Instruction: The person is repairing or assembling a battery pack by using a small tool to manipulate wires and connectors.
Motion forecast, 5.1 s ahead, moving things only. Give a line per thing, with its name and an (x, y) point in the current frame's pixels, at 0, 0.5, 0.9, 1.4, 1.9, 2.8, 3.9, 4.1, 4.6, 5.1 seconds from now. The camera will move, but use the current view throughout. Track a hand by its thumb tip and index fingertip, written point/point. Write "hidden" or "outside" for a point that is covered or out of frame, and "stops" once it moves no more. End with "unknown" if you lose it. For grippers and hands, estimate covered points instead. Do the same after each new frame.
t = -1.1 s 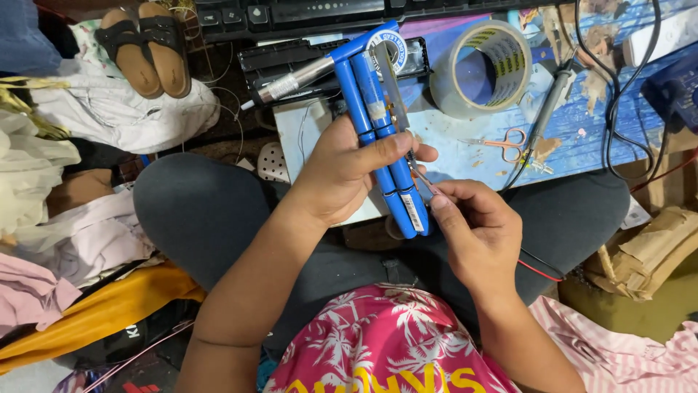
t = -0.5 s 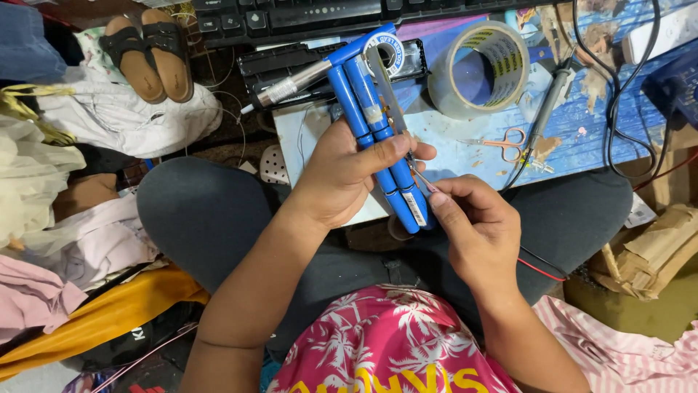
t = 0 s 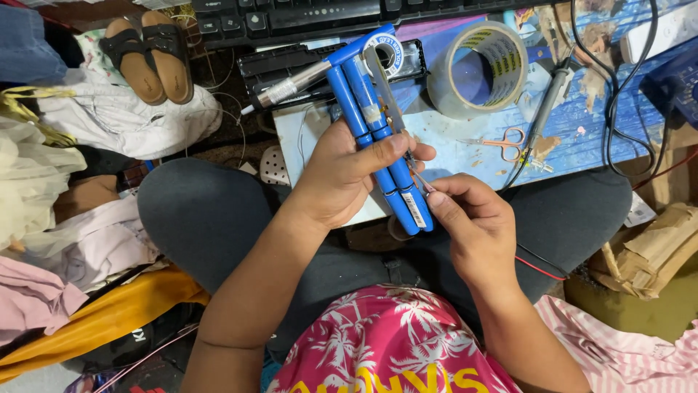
blue battery pack with circuit strip: (381, 140) (379, 140) (373, 141) (370, 140) (372, 140) (361, 134) stops
red and black wire leads: (537, 263) (536, 265) (538, 267) (539, 268) (543, 269) (541, 265) (527, 255) stops
left hand: (409, 141)/(408, 134) (405, 141)/(400, 127) (399, 141)/(401, 128) (400, 139)/(398, 128) (402, 138)/(392, 125) (390, 119)/(378, 116) stops
right hand: (433, 197)/(432, 188) (434, 197)/(428, 188) (435, 195)/(429, 188) (438, 193)/(433, 186) (438, 191)/(432, 185) (448, 174)/(445, 166) (442, 160)/(435, 155) (440, 160)/(434, 154) (435, 160)/(429, 153) (434, 163)/(430, 156)

